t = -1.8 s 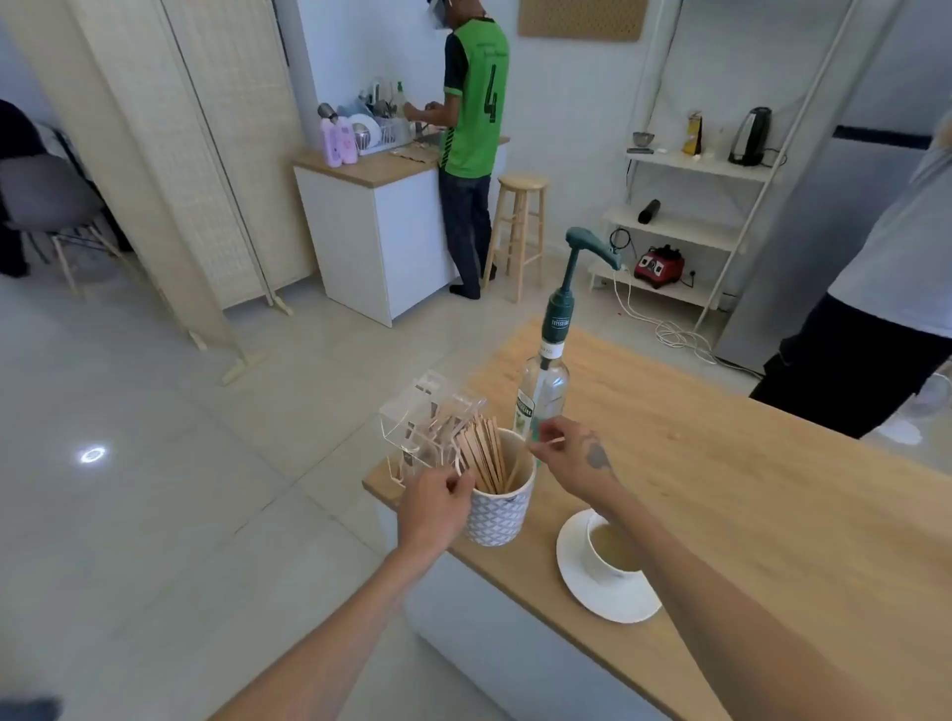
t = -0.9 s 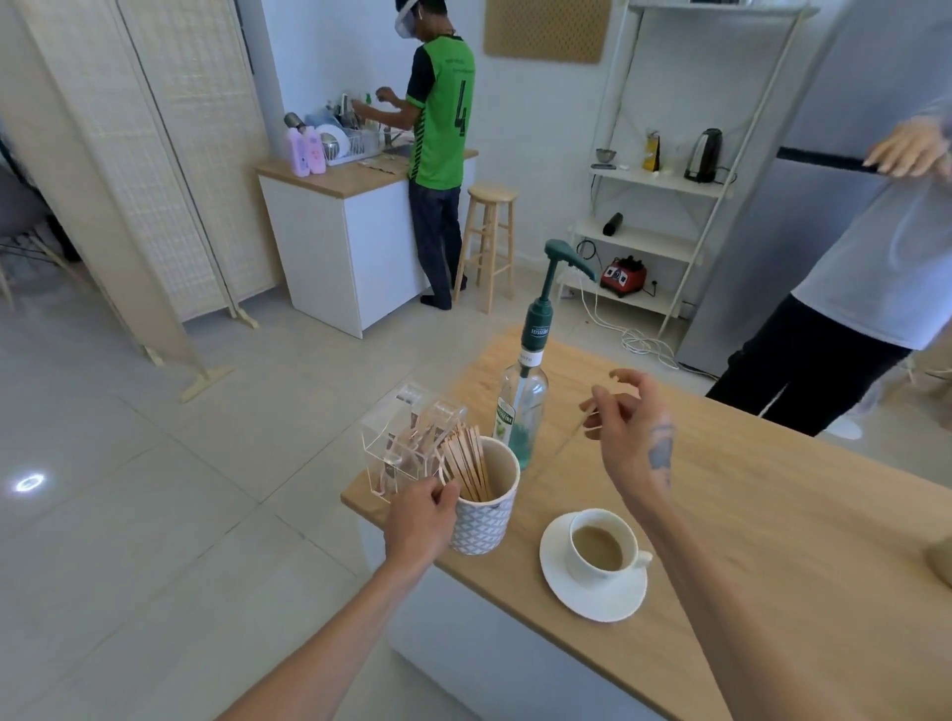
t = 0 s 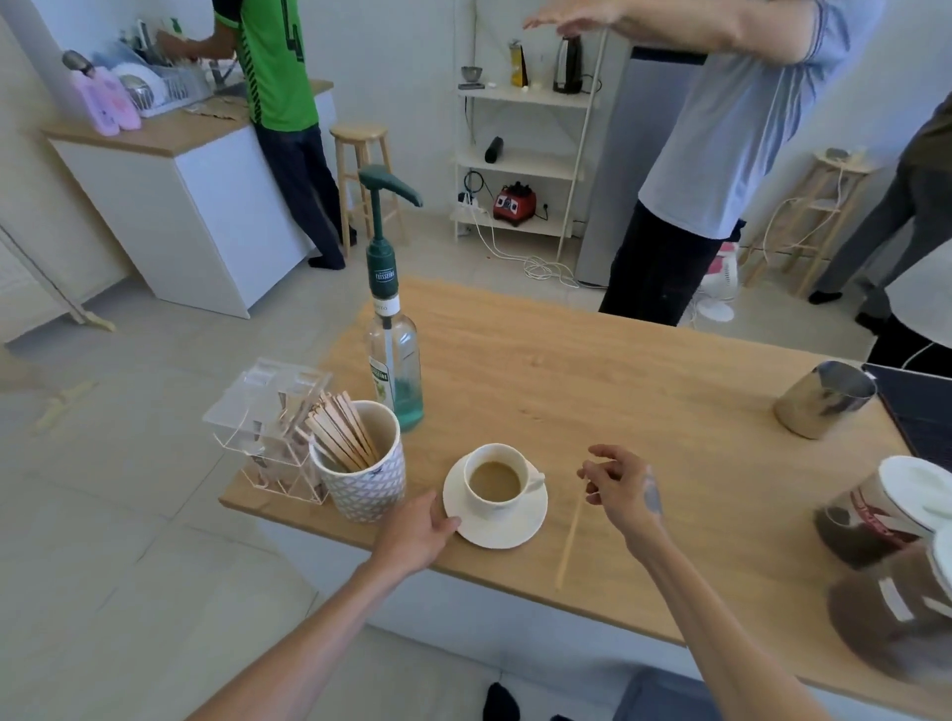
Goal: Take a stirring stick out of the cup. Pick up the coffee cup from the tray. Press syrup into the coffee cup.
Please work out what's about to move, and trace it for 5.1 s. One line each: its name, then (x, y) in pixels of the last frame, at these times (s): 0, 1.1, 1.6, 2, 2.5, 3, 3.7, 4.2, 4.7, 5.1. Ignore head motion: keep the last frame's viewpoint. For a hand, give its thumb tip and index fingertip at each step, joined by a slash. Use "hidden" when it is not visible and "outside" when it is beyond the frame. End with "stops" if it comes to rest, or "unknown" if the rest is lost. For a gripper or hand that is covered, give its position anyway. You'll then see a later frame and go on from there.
wooden stirring stick: (573, 532) (558, 413) (540, 414) (535, 419) (471, 344) stops
white coffee cup: (495, 482) (495, 482) (495, 482) (495, 482) (512, 476) (513, 475) (498, 381) (447, 269) (425, 240) (425, 235)
left hand: (461, 512)/(443, 503) (483, 502)/(474, 455) (481, 500)/(474, 455) (482, 500)/(475, 454) (505, 513)/(486, 441) (518, 515)/(504, 451) (500, 420)/(487, 364) (439, 290)/(426, 242) (418, 119)/(412, 157) (410, 166)/(413, 198)
right hand: (593, 465)/(592, 454) (549, 466)/(548, 449) (548, 468)/(547, 454) (548, 463)/(550, 451) (562, 488)/(555, 489) (550, 486)/(542, 495) (537, 381)/(543, 416) (495, 260)/(494, 299) (473, 232)/(470, 269) (473, 228)/(465, 263)

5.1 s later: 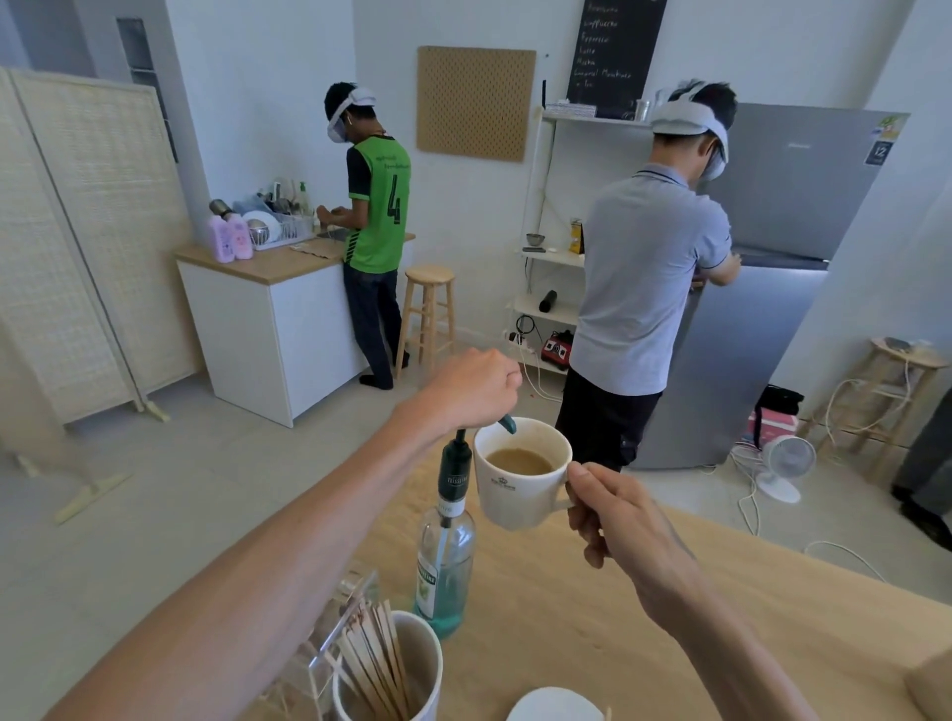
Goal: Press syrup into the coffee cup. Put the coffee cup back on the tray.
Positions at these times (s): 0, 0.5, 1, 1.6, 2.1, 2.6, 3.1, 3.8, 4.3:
white coffee cup: (521, 471) (521, 474) (522, 479) (545, 503) (584, 513) (622, 605) (605, 689) outside outside
left hand: (502, 373)/(499, 400) (501, 379)/(509, 387) (506, 372)/(506, 386) (533, 346)/(516, 357) (533, 429)/(538, 420) (555, 544)/(594, 546) (555, 637)/(576, 669) (546, 710)/(550, 695) outside/(548, 698)
right hand: (569, 462)/(563, 510) (568, 464)/(558, 512) (570, 474)/(565, 522) (595, 498)/(587, 547) (637, 507)/(635, 563) (670, 606)/(669, 661) (649, 711)/outside outside outside

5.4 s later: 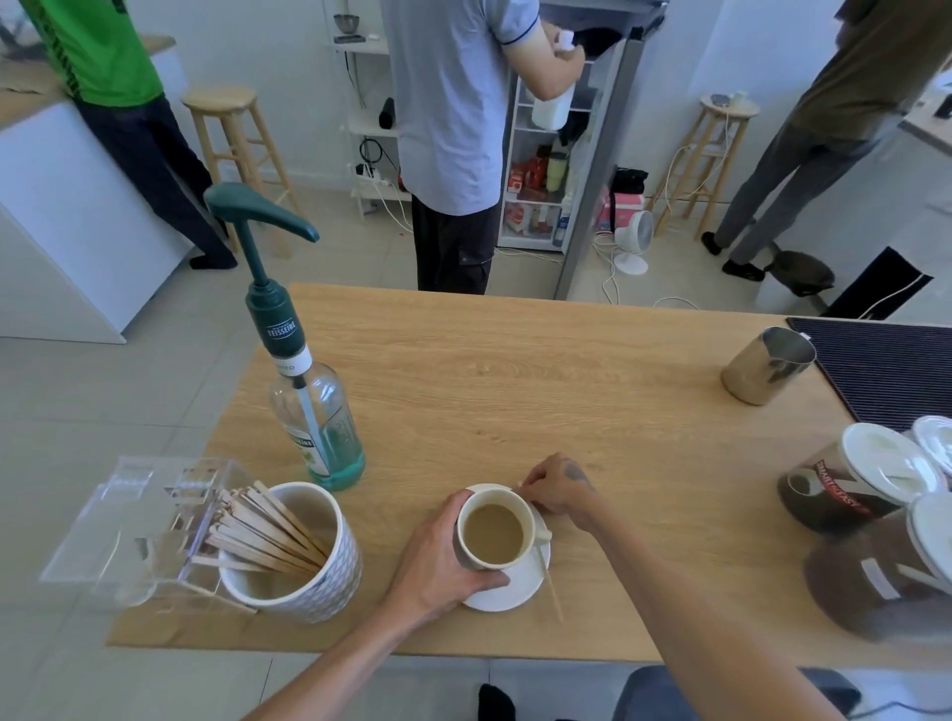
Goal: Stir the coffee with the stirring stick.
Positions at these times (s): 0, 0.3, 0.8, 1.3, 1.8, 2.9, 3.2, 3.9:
wooden stirring stick: (543, 557) (574, 527) (588, 516) (566, 537) (554, 526) (537, 556) (548, 539) (559, 533)
left hand: (511, 583)/(491, 499) (515, 584)/(495, 502) (529, 603)/(496, 497) (541, 598)/(504, 495) (533, 591)/(502, 495) stops
right hand: (513, 494)/(524, 500) (575, 448)/(581, 463) (648, 492)/(648, 489) (575, 517)/(584, 524) (580, 519)/(579, 522) (554, 552)/(550, 548) (570, 541)/(565, 535) (582, 533)/(576, 530)

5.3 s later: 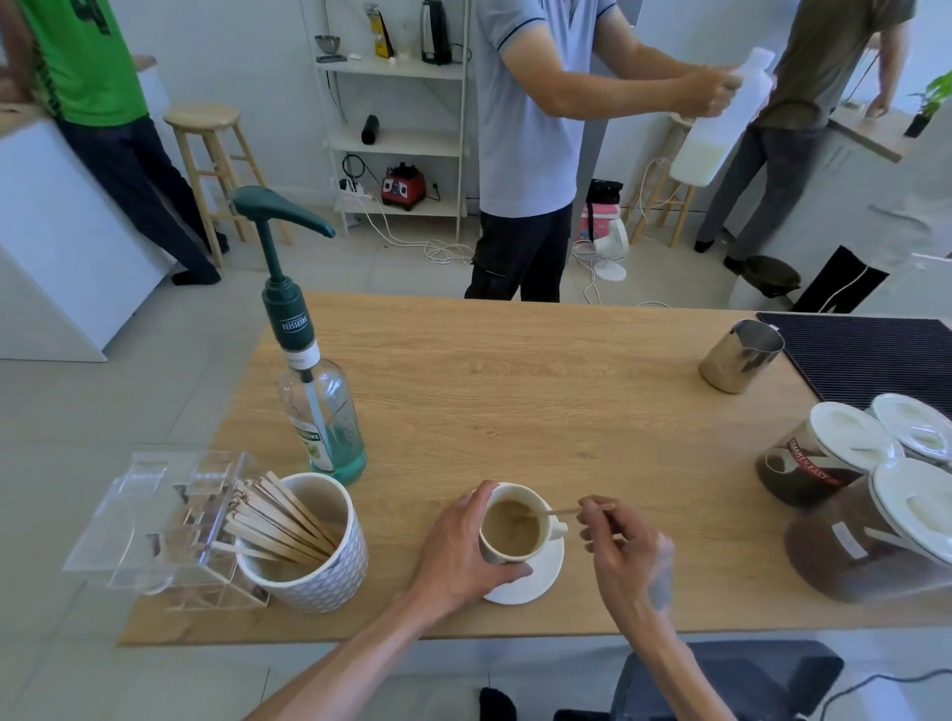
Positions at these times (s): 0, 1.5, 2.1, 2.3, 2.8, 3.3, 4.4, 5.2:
wooden stirring stick: (562, 511) (561, 509) (562, 522) (544, 515) (553, 531) (560, 508) (548, 520) (607, 530)
right hand: (588, 510)/(580, 507) (586, 508)/(577, 505) (587, 513)/(579, 513) (565, 517)/(556, 511) (580, 515)/(571, 519) (583, 506)/(576, 506) (574, 514)/(564, 516) (660, 521)/(648, 518)

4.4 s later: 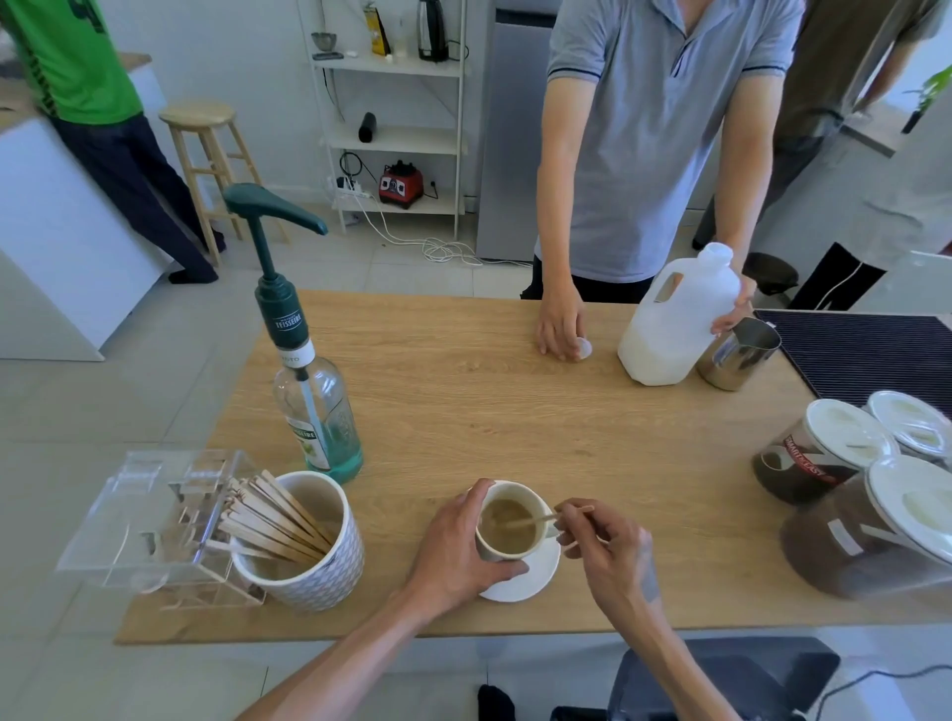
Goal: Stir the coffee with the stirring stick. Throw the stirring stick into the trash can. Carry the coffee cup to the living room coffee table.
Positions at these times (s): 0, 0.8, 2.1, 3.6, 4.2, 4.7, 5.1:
wooden stirring stick: (544, 517) (603, 527) (595, 524) outside hidden hidden hidden
left hand: (532, 568)/(501, 491) (530, 566)/(499, 485) (529, 566)/(497, 486) (699, 662)/(687, 593) (689, 662)/(681, 581) (716, 621)/(694, 576) (564, 496)/(553, 481)
right hand: (570, 512)/(560, 513) (656, 518)/(644, 515) (650, 522)/(635, 529) outside outside outside (642, 582)/(631, 582)

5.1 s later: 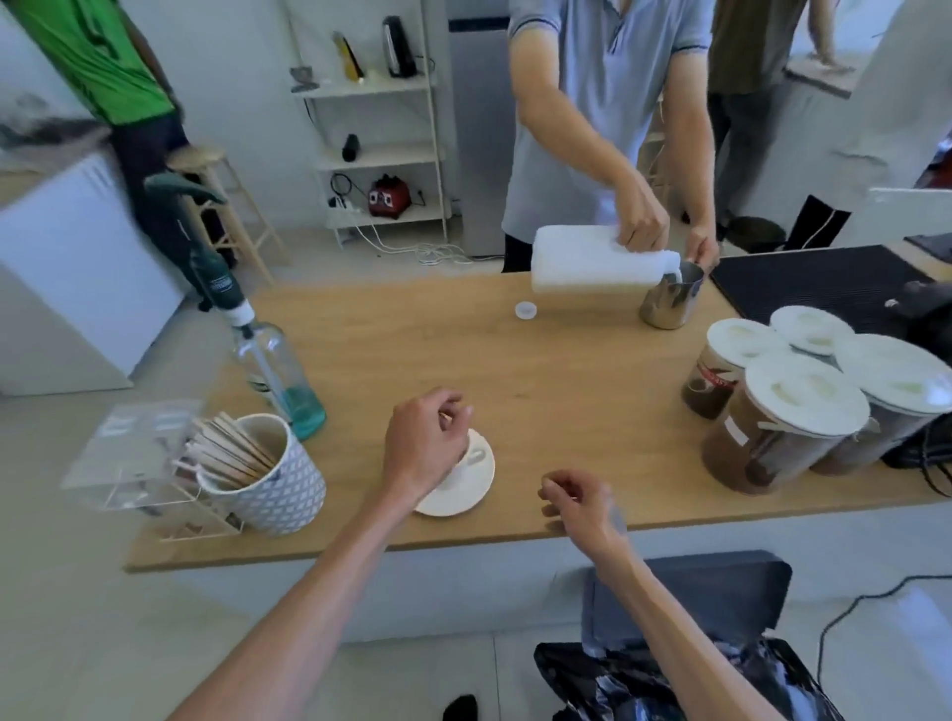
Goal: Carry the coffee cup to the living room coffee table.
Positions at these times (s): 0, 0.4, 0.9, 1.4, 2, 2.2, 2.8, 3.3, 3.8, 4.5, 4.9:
white coffee cup: (454, 447) (454, 447) (442, 451) (456, 450) (618, 512) (738, 592) outside hidden hidden hidden hidden
white saucer: (452, 474) (452, 474) (443, 472) (457, 472) (607, 529) (713, 608) outside hidden hidden hidden hidden
left hand: (464, 408)/(460, 400) (394, 447)/(394, 450) (405, 478)/(403, 462) (419, 473)/(416, 455) (561, 510)/(566, 487) (657, 569)/(677, 550) outside unknown
right hand: (550, 482)/(542, 484) (505, 475)/(504, 465) (481, 481)/(489, 474) (501, 481)/(507, 472) (647, 569)/(656, 540) (765, 680)/(779, 642) outside unknown

